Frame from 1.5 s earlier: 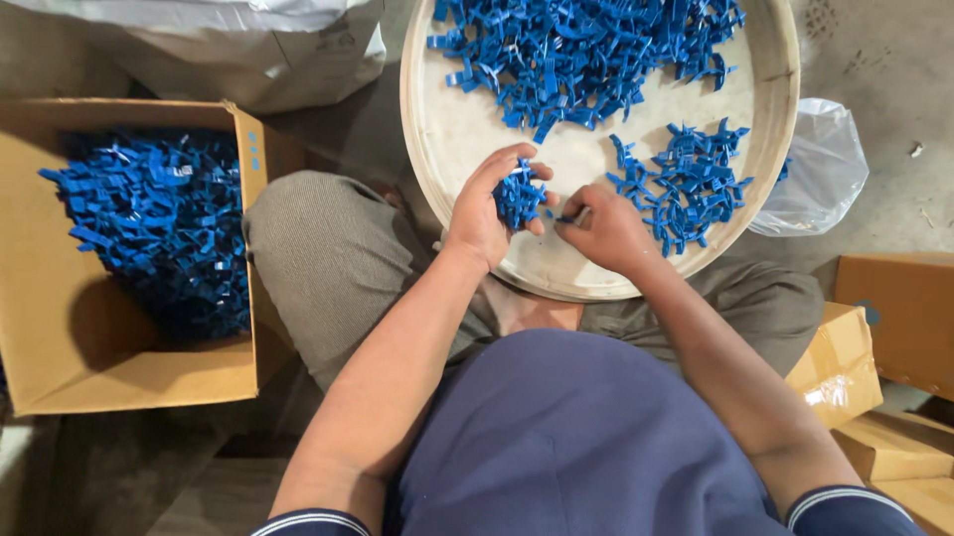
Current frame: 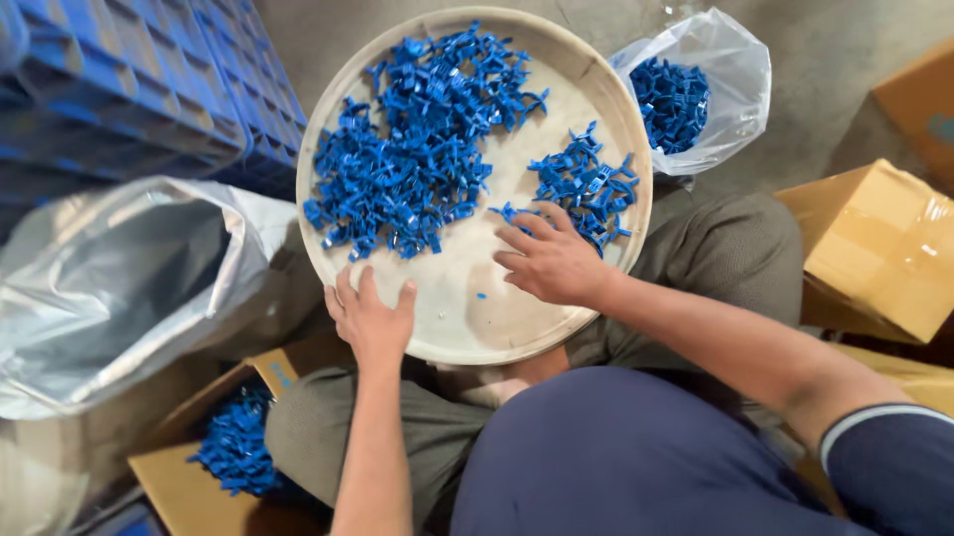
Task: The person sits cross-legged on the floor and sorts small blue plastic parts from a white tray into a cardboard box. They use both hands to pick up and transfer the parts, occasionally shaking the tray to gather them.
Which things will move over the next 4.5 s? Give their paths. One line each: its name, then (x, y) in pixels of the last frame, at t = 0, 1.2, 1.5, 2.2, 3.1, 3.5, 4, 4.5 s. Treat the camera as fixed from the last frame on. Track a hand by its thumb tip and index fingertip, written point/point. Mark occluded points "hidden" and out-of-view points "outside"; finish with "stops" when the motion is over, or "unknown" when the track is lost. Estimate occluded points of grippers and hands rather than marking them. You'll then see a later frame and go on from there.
left hand: (412, 289)/(368, 268) (397, 279)/(375, 260) (385, 272)/(359, 250) (443, 287)/(417, 263) (442, 268)/(455, 280) (411, 268)/(419, 268) (461, 275)/(461, 290) (418, 274)/(414, 266)
right hand: (509, 274)/(502, 254) (476, 310)/(455, 294) (512, 297)/(509, 283) (481, 268)/(483, 255) (443, 299)/(436, 275) (459, 255)/(472, 246) (460, 250)/(471, 255) (510, 268)/(502, 246)

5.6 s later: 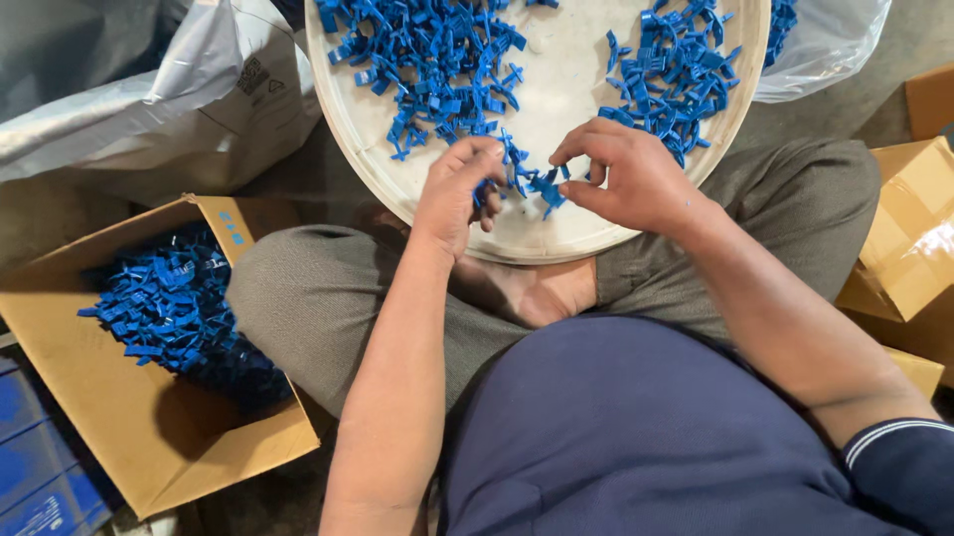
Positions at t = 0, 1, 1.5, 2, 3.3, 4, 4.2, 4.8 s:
handful of blue plastic parts: (483, 194) (496, 199) (490, 185) (499, 199) hidden (476, 182) (477, 185) (448, 171)
tangled cluster of blue plastic parts: (544, 188) (524, 179) (551, 187) (539, 181) (546, 177) (642, 123) (627, 123) hidden
left hand: (492, 154)/(497, 153) (505, 160)/(515, 167) (498, 161)/(497, 156) (530, 186)/(527, 193) (514, 162)/(514, 183) (471, 149)/(470, 150) (480, 151)/(474, 159) (439, 132)/(438, 135)
right hand: (566, 197)/(556, 168) (528, 185)/(519, 174) (541, 161)/(535, 171) (548, 151)/(538, 158) (540, 192)/(538, 180) (664, 85)/(633, 86) (632, 144)/(636, 114) (605, 190)/(610, 168)

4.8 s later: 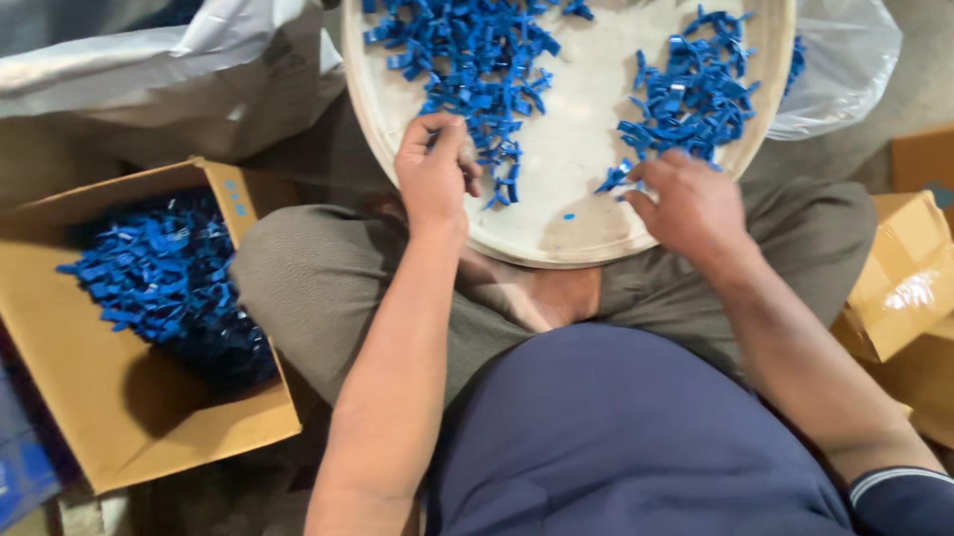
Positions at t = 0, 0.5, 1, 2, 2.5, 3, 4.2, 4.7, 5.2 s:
handful of blue plastic parts: (464, 161) (467, 170) (471, 167) (478, 162) (489, 175) stops
left hand: (459, 120)/(458, 124) (465, 119)/(460, 123) (545, 173)/(539, 183) (484, 131)/(473, 129) (520, 147)/(515, 152) (484, 118)/(505, 142) (492, 140)/(487, 137) (480, 119)/(494, 137) (498, 135)/(492, 143)
right hand: (617, 199)/(623, 178) (508, 212)/(524, 182) (549, 234)/(536, 212) (533, 179)/(544, 162) (541, 168)/(540, 162) (538, 183)/(536, 153) (529, 152)/(531, 130) (524, 160)/(532, 145) (522, 101)/(538, 94)

